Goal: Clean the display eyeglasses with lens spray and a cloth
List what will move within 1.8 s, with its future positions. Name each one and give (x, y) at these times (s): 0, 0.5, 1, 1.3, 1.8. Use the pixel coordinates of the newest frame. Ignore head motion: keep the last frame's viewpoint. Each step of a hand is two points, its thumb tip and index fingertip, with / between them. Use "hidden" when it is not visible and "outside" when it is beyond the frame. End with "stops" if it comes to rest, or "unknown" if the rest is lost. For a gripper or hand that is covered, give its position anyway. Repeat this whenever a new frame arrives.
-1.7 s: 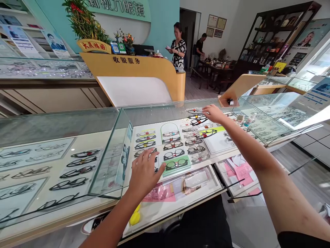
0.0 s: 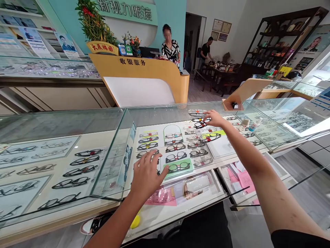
right hand: (206, 123)/(203, 122) (202, 124)/(202, 123) (201, 121)/(200, 120) (208, 131)/(207, 130) (207, 134)/(206, 134)

